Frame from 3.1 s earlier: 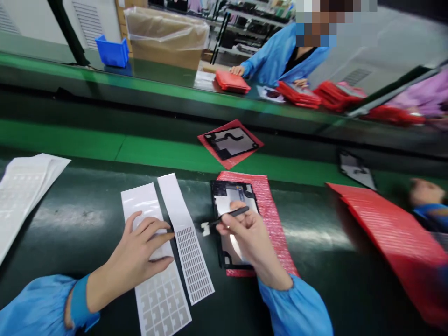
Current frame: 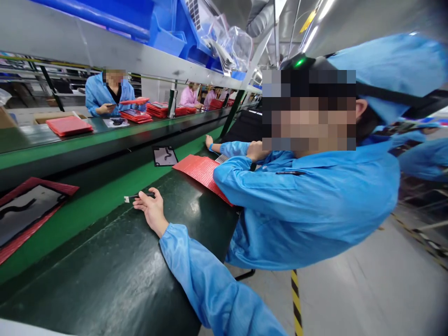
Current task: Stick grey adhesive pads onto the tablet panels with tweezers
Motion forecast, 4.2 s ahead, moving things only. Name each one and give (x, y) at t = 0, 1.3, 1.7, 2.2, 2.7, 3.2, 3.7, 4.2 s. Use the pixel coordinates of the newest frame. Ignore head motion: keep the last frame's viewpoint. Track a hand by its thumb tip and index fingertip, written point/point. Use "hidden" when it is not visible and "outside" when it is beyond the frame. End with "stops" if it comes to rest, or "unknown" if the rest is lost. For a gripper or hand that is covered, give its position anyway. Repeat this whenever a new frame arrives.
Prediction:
black tweezers: (141, 195) (147, 191) (146, 191) (111, 243) (103, 266) stops
tablet panel on red bubble sleeve: (25, 213) hidden (116, 322) (126, 297) stops
grey adhesive pad: (127, 199) (135, 193) (139, 190) (91, 272) (82, 284) stops
right hand: (141, 193)/(150, 190) (147, 187)/(152, 189) (144, 188)/(154, 187) (98, 248)/(124, 227) (93, 274)/(121, 252) (92, 275)/(121, 255) stops

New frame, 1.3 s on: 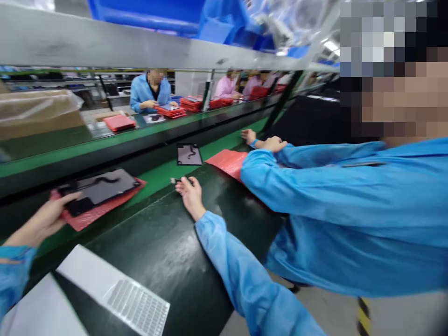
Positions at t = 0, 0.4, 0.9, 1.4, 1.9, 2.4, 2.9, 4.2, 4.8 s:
black tweezers: (183, 180) (182, 181) (155, 219) (148, 236) (148, 237) (148, 237) (148, 237) (148, 236) (149, 231)
tablet panel on red bubble sleeve: hidden (158, 281) (166, 266) stops
narrow sheet of adhesive strips: (112, 289) (112, 289) (112, 289) (112, 289) (112, 289) (112, 289) (112, 289) (112, 289) (106, 306)
grey adhesive pad: (173, 181) (176, 179) (140, 238) (134, 245) stops
right hand: (185, 177)/(188, 179) (181, 178)/(189, 178) (146, 220)/(164, 208) (142, 239)/(162, 228) (141, 241)/(161, 231) (142, 240)/(161, 231) (142, 240)/(160, 231) (141, 241)/(160, 231) (142, 236)/(152, 217)

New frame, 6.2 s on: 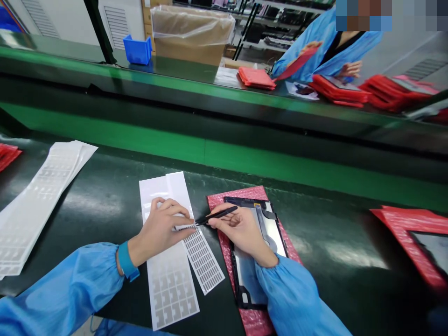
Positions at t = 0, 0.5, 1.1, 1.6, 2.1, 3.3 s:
black tweezers: (217, 216) (223, 212) (259, 217) (259, 219) (258, 219) (272, 212)
left hand: (196, 231)/(195, 227) (196, 236)/(196, 224) (227, 241)/(230, 238) (227, 240)/(231, 237) (230, 241)/(232, 236) (229, 243)/(235, 228)
right hand: (208, 220)/(211, 214) (217, 216)/(218, 212) (250, 219)/(252, 218) (249, 221)/(251, 219) (248, 220)/(250, 219) (277, 208)/(270, 210)

